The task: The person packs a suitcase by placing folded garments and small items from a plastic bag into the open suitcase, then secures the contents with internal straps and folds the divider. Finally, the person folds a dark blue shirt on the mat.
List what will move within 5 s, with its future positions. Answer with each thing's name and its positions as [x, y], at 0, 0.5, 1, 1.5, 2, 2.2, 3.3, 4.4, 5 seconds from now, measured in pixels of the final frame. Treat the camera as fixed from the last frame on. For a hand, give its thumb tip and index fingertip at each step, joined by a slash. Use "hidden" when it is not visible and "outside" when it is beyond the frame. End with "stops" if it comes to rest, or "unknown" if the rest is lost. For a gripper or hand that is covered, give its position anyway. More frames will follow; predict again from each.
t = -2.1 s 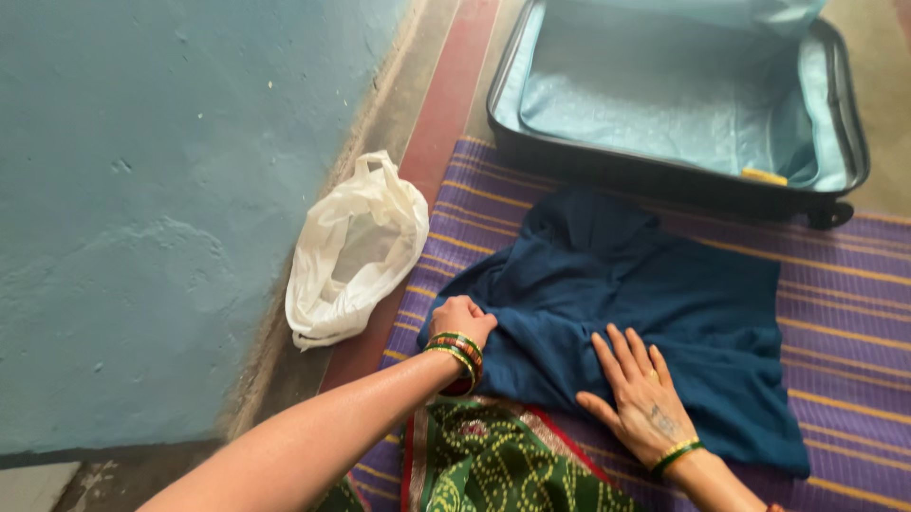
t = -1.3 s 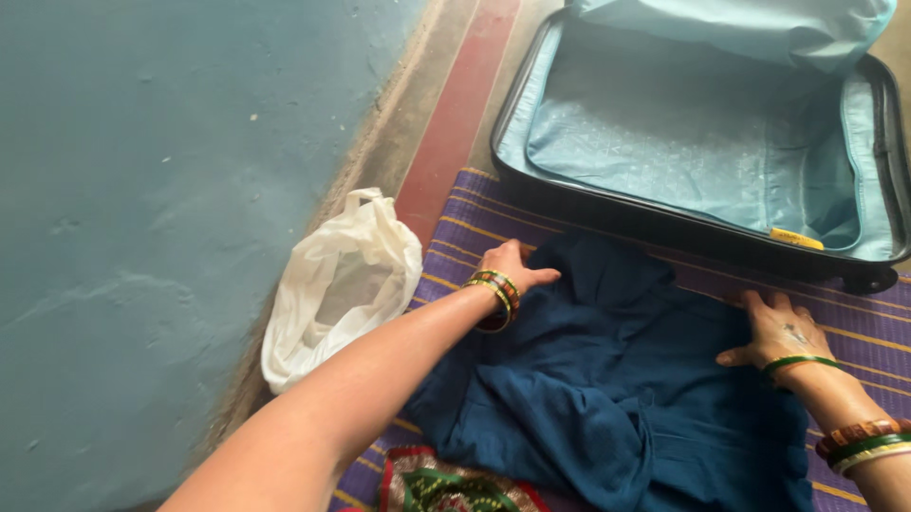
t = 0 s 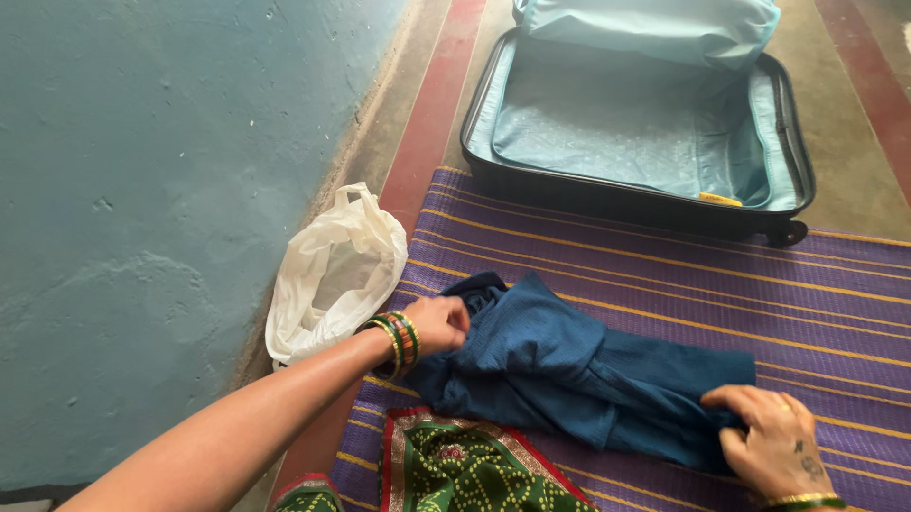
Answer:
dark blue shirt: [576, 370] [577, 371] [572, 375] [578, 375] [579, 370] [580, 372] [510, 350] [528, 323] [591, 361]
left hand: [461, 341]/[463, 326] [505, 332]/[496, 327] [464, 362]/[467, 367] [545, 407]/[553, 340] [579, 417]/[615, 359] [582, 415]/[595, 396] [504, 330]/[500, 321] [512, 276]/[522, 286] [519, 305]/[511, 308]
right hand: [729, 428]/[709, 399] [588, 340]/[616, 325] [566, 372]/[568, 348] [603, 398]/[615, 357] [698, 432]/[688, 405] [715, 402]/[757, 385] [533, 327]/[545, 305] [529, 346]/[540, 323] [676, 359]/[691, 349]

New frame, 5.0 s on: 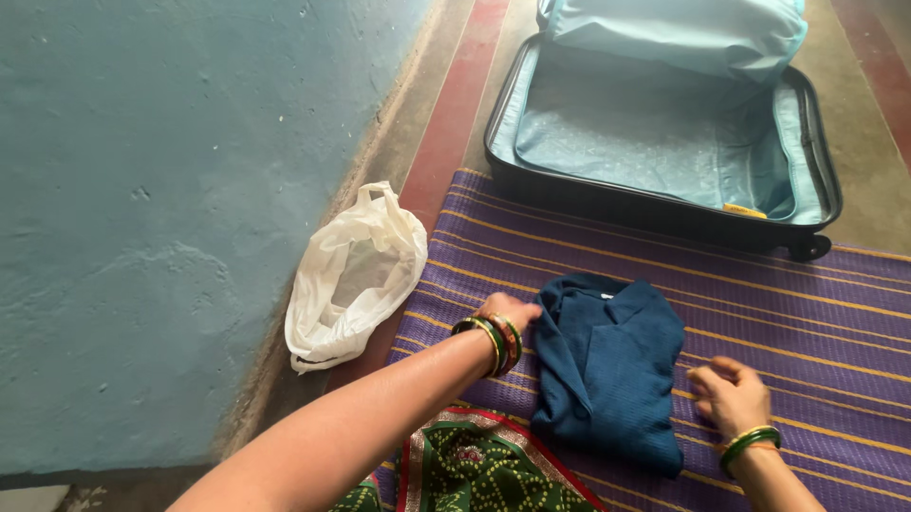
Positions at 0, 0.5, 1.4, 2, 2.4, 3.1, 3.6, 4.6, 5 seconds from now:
left hand: [538, 311]/[529, 314] [571, 303]/[555, 309] [580, 319]/[593, 285] [593, 345]/[562, 318] [592, 376]/[558, 357] [584, 352]/[568, 329] [609, 336]/[594, 296] [557, 408]/[531, 416] [570, 368]/[527, 366]
right hand: [694, 371]/[709, 362] [609, 350]/[614, 341] [602, 351]/[618, 340] [577, 324]/[606, 300] [602, 299]/[611, 295] [599, 317]/[597, 305] [619, 314]/[643, 294] [571, 397]/[621, 353] [643, 378]/[672, 391]

